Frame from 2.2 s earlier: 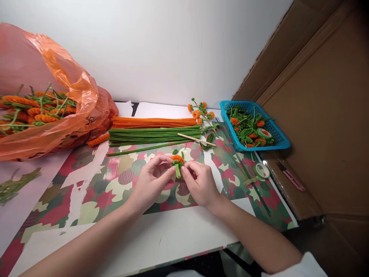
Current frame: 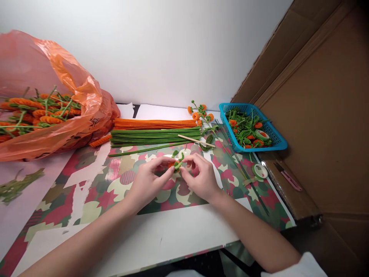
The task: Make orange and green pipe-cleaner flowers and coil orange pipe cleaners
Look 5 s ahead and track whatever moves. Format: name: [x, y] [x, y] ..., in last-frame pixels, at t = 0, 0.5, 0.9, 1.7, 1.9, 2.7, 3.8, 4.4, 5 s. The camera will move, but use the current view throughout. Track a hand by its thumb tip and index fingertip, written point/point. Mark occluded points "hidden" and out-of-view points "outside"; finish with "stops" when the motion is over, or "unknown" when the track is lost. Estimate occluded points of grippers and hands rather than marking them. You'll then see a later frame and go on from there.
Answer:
roll of green floral tape: [260, 172] [260, 172] [251, 176] [220, 190] [206, 190] [197, 188] [200, 181] [209, 172] [216, 165]
strip of pale green floral tape: hidden hidden hidden hidden hidden [188, 187] hidden hidden [178, 175]
left hand: [175, 167]/[177, 164] [158, 158]/[160, 160] [152, 156]/[152, 159] [226, 215]/[216, 199] [195, 197]/[192, 212] [186, 189]/[172, 206] [192, 186]/[183, 192] [192, 189]/[183, 198] [176, 179]/[172, 193]
right hand: [183, 168]/[182, 167] [214, 145]/[210, 145] [256, 163]/[250, 161] [219, 191]/[231, 199] [205, 193]/[215, 202] [202, 190]/[205, 201] [202, 187]/[202, 195] [198, 186]/[195, 195] [216, 170]/[213, 171]

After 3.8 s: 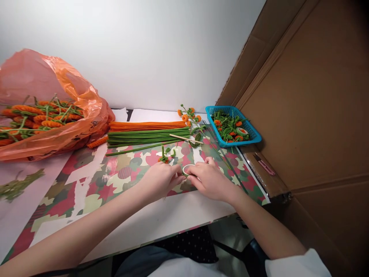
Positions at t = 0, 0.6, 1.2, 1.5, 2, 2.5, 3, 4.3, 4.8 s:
orange pipe-cleaner flower with green stem: [164, 158] [164, 158] [164, 158] [164, 158] [164, 158] [164, 158] [163, 159] [164, 163] [161, 165]
roll of green floral tape: [189, 170] [196, 163] [203, 157] [209, 159] stops
strip of pale green floral tape: hidden hidden [170, 166] [159, 164] hidden hidden hidden hidden [161, 160]
left hand: [182, 176]/[175, 182] [182, 177]/[175, 186] [168, 169]/[165, 182] [156, 162]/[165, 170] [172, 178]/[173, 185] [161, 166]/[159, 173] [162, 163]/[160, 158] [162, 161]/[160, 166] [162, 164]/[165, 163]
right hand: [190, 174]/[191, 181] [188, 174]/[185, 182] [203, 161]/[200, 163] [207, 163]/[205, 167] [172, 176]/[168, 173] [179, 164]/[177, 156] [167, 158]/[165, 161] [168, 160]/[168, 163] [165, 159]/[164, 165]

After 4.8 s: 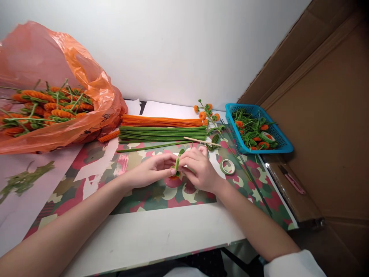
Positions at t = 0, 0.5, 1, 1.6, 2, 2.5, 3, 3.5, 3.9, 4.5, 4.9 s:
orange pipe-cleaner flower with green stem: [176, 171] [175, 165] [179, 166] [173, 167] [176, 168] [174, 177] [174, 164] [179, 164] [175, 167] [177, 165] [181, 164]
strip of pale green floral tape: [177, 165] [180, 162] [179, 162] [178, 162] [177, 162] [172, 162] [165, 168] [174, 165] [175, 169] [175, 164] [176, 169]
left hand: [179, 171]/[181, 168] [176, 166]/[176, 164] [175, 165]/[177, 165] [175, 167]/[174, 171] [176, 167]/[171, 171] [180, 168]/[175, 173] [172, 163]/[167, 166] [168, 169]/[172, 176] [172, 167]/[171, 171] [171, 168]/[173, 170] [172, 168]/[177, 166]
right hand: [182, 164]/[179, 171] [184, 158]/[186, 159] [178, 158]/[177, 171] [179, 166]/[175, 170] [180, 165]/[173, 166] [177, 166]/[173, 169] [180, 170]/[176, 176] [172, 168]/[175, 167] [177, 167]/[176, 169] [176, 166]/[176, 166] [177, 167]/[177, 166]

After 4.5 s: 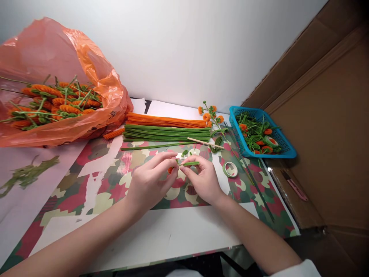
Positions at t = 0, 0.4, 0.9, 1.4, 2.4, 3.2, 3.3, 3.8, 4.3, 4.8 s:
orange pipe-cleaner flower with green stem: [182, 165] [185, 165] [180, 179] [181, 171] [178, 184] [181, 169] [182, 166] [177, 170] [181, 165] [179, 172]
strip of pale green floral tape: [179, 165] [180, 169] [181, 174] [181, 174] [181, 178] [186, 164] [188, 162] [182, 169] [186, 165] [183, 171]
left hand: [175, 168]/[177, 170] [176, 168]/[181, 166] [181, 176]/[176, 183] [177, 172]/[176, 178] [181, 181]/[175, 190] [183, 181]/[183, 165] [182, 176]/[181, 163] [178, 162]/[179, 172] [179, 171]/[178, 159] [177, 158]/[177, 182]
right hand: [180, 166]/[180, 166] [181, 167]/[181, 166] [182, 175]/[183, 178] [182, 175]/[180, 177] [179, 184]/[177, 182] [184, 166]/[182, 167] [185, 164]/[183, 165] [182, 170]/[182, 171] [185, 167]/[184, 168] [182, 169]/[181, 173]

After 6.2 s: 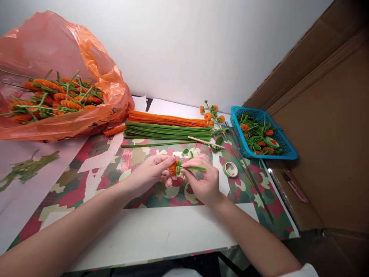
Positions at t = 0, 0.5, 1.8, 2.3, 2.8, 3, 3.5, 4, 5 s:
orange pipe-cleaner flower with green stem: [179, 168] [182, 163] [182, 173] [182, 171] [180, 188] [180, 189] [179, 185] [179, 172] [180, 172]
strip of pale green floral tape: hidden hidden [182, 171] [185, 171] [184, 182] [184, 184] [183, 178] [182, 173] [184, 175]
left hand: [178, 157]/[175, 171] [182, 167]/[179, 165] [183, 174]/[179, 177] [183, 172]/[180, 179] [184, 182]/[175, 188] [184, 184]/[176, 190] [186, 179]/[179, 186] [182, 168]/[177, 175] [182, 174]/[180, 181]
right hand: [183, 168]/[181, 170] [186, 164]/[184, 166] [186, 172]/[183, 174] [189, 173]/[185, 174] [194, 168]/[183, 176] [189, 176]/[182, 182] [189, 176]/[180, 179] [191, 173]/[187, 175] [182, 174]/[182, 167]

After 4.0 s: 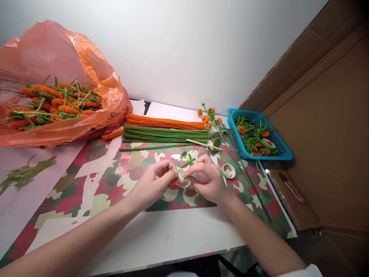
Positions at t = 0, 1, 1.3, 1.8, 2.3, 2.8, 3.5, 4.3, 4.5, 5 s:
orange pipe-cleaner flower with green stem: [178, 175] [179, 175] [179, 179] [180, 179] [180, 202] [183, 173] [185, 181] [180, 168] [182, 151] [178, 171]
strip of pale green floral tape: [181, 176] [182, 178] [183, 176] [183, 175] [185, 194] hidden hidden hidden hidden [190, 166]
left hand: [181, 170]/[176, 178] [181, 177]/[179, 184] [184, 178]/[178, 185] [179, 168]/[180, 171] [188, 198]/[182, 204] [184, 175]/[182, 181] [188, 180]/[184, 188] [188, 166]/[180, 172] [188, 154]/[180, 158] [189, 167]/[181, 174]
right hand: [189, 175]/[185, 178] [181, 177]/[180, 170] [184, 177]/[186, 173] [185, 176]/[188, 171] [187, 199]/[193, 174] [187, 175]/[190, 164] [189, 179]/[189, 164] [188, 162]/[182, 150] [188, 151]/[186, 145] [190, 162]/[188, 149]

